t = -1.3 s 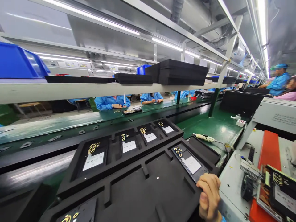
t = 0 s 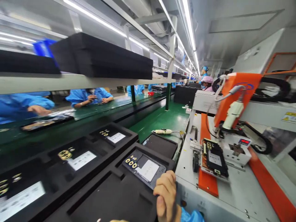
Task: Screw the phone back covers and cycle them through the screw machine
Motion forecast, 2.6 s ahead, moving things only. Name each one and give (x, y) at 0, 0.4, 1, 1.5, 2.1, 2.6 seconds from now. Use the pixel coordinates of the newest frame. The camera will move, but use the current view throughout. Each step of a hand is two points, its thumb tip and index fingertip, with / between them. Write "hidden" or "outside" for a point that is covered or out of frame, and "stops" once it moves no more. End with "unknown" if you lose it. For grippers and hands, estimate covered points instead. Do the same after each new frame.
black phone with gold camera rings and white label: (145, 168) (144, 171) (145, 164) (97, 219) (106, 221) outside
right hand: (163, 199)/(155, 200) (150, 181)/(152, 175) (159, 169)/(154, 167) outside (132, 203)/(129, 187) (130, 205)/(124, 193)

